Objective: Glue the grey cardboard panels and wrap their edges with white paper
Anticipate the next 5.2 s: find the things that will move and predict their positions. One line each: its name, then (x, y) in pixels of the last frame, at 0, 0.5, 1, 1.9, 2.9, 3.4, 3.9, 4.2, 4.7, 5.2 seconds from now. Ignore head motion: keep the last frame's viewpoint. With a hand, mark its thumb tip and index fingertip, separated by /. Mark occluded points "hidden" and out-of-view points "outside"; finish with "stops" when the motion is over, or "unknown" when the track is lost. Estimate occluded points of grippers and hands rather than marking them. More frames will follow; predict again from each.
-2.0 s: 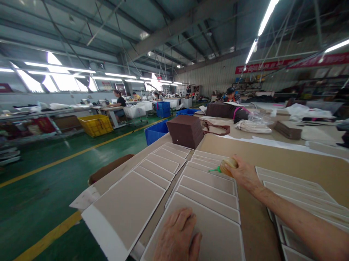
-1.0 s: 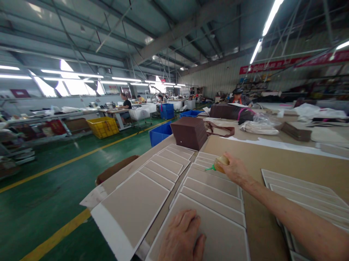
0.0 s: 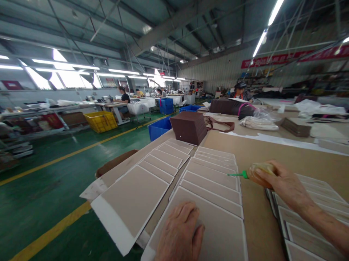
amber glue bottle with green nozzle: (260, 173) (259, 177) (236, 171) (217, 162) (215, 162) (265, 175) (272, 196) (264, 192) (237, 182) (221, 174)
left hand: (198, 228)/(201, 212) (198, 228)/(201, 212) (199, 228)/(201, 212) (199, 229)/(201, 212) (199, 229)/(200, 212) (199, 228)/(201, 214) (200, 227)/(202, 214) (201, 227)/(203, 215) (202, 229)/(204, 218) (201, 229)/(203, 220)
right hand: (256, 168)/(260, 171) (255, 174)/(257, 174) (232, 169)/(236, 169) (213, 159)/(216, 159) (214, 161)/(216, 160) (259, 170)/(262, 171) (266, 190)/(268, 190) (259, 189)/(261, 190) (233, 178)/(237, 180) (218, 172)/(222, 171)

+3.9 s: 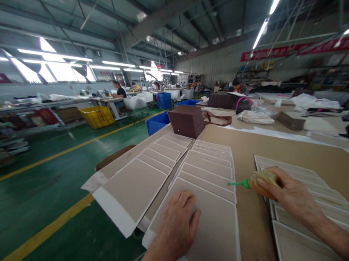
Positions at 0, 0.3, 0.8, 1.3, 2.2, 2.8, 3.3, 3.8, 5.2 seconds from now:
amber glue bottle with green nozzle: (263, 183) (255, 179) (231, 171) (217, 165) (203, 155) (212, 165) (252, 173) (276, 197) (211, 174)
left hand: (196, 212)/(198, 200) (197, 212)/(199, 201) (198, 213)/(200, 204) (197, 213)/(199, 206) (194, 210)/(199, 196) (195, 213)/(199, 204) (195, 213)/(198, 208) (190, 218)/(193, 206) (183, 223)/(187, 208)
right hand: (257, 178)/(260, 178) (251, 177)/(253, 178) (228, 168)/(232, 170) (214, 162)/(218, 161) (202, 155)/(204, 156) (210, 162)/(214, 164) (247, 167)/(252, 169) (270, 188)/(272, 189) (208, 171)/(212, 172)

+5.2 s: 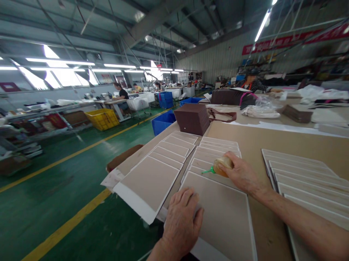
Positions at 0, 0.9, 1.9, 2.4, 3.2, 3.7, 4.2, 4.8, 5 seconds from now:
amber glue bottle with green nozzle: (222, 166) (245, 172) (249, 177) (216, 172) (256, 187) (287, 199) (243, 186) (221, 178) (221, 178)
right hand: (219, 163)/(223, 164) (240, 168)/(244, 169) (244, 172)/(247, 173) (212, 168)/(216, 168) (249, 183)/(252, 185) (280, 196)/(279, 193) (237, 183)/(241, 183) (218, 178)/(217, 171) (215, 180)/(217, 168)

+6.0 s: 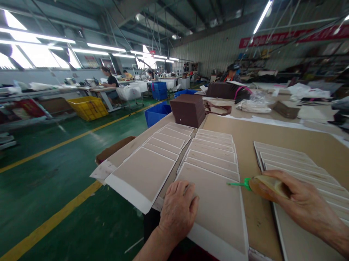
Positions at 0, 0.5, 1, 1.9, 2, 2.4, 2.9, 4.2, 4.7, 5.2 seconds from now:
amber glue bottle with green nozzle: (267, 187) (226, 172) (259, 183) (222, 154) (211, 153) (188, 156) (171, 152) (153, 144) (158, 148) (164, 149)
left hand: (195, 198)/(197, 188) (195, 198)/(196, 189) (196, 199)/(196, 193) (147, 170)/(150, 166) (147, 173)/(150, 168) (148, 177)/(150, 172) stops
right hand: (261, 185)/(258, 179) (227, 171)/(220, 166) (255, 182)/(253, 174) (216, 149)/(216, 150) (207, 148)/(209, 149) (184, 154)/(187, 154) (166, 151)/(170, 150) (150, 144)/(151, 142) (157, 147)/(158, 146) (162, 148)/(164, 148)

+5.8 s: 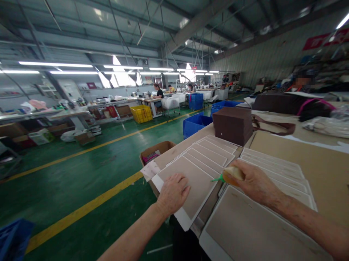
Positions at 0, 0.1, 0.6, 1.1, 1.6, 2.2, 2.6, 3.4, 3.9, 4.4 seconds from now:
amber glue bottle with green nozzle: (232, 175) (227, 174) (216, 169) (234, 172) (242, 169) (226, 165) (212, 158) (193, 148) (212, 158) (217, 163)
left hand: (190, 187)/(189, 184) (190, 187)/(189, 184) (190, 187)/(189, 184) (189, 187)/(188, 183) (186, 181)/(182, 173) (183, 177)/(182, 175) stops
right hand: (226, 174)/(230, 175) (221, 172)/(223, 173) (217, 168)/(215, 167) (229, 170)/(231, 170) (237, 168)/(239, 167) (221, 164)/(226, 165) (211, 157)/(213, 158) (194, 147)/(194, 146) (212, 158)/(212, 159) (214, 161)/(214, 161)

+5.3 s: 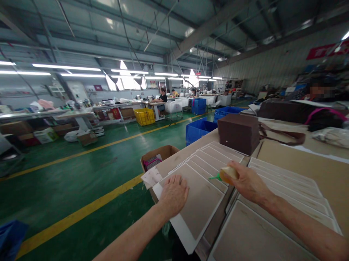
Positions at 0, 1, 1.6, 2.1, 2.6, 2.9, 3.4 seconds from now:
amber glue bottle with green nozzle: (228, 175) (238, 171) (248, 177) (222, 163) (204, 152) (204, 152) (223, 162)
right hand: (225, 173)/(226, 174) (234, 169)/(237, 171) (242, 175)/(244, 175) (220, 162)/(223, 163) (203, 150)/(204, 150) (203, 150)/(204, 150) (220, 161)/(223, 162)

